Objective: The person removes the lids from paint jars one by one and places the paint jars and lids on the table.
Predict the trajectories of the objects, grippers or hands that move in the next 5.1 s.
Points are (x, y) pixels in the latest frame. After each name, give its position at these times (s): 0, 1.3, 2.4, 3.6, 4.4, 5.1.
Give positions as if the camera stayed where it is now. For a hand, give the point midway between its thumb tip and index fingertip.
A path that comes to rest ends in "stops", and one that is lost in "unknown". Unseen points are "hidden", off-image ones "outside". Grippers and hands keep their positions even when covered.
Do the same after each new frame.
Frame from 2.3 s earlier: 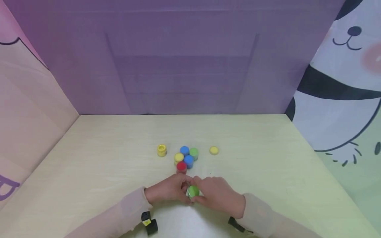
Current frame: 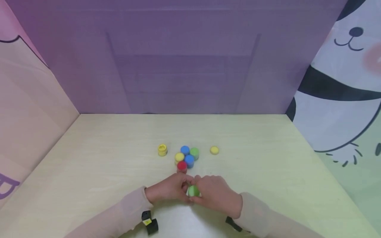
green paint jar: (193, 194) (189, 195) (163, 168) (151, 149) stops
green jar lid: (193, 190) (205, 184) (224, 156) (224, 149) hidden hidden
left hand: (196, 198) (190, 199) (166, 172) (155, 152) stops
right hand: (195, 195) (208, 187) (226, 158) (226, 151) (209, 154) (196, 153)

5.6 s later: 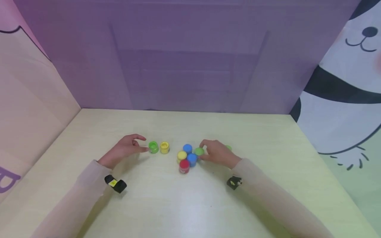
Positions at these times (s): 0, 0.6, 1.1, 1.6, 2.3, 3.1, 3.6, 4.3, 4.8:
green paint jar with lid: (199, 153) (203, 160) (199, 177) (194, 190) (195, 192) stops
left hand: (148, 144) (158, 149) (177, 167) (189, 187) (197, 196) stops
right hand: (200, 153) (203, 161) (200, 177) (195, 191) (198, 193) (198, 197) (199, 196) (196, 195) (194, 193)

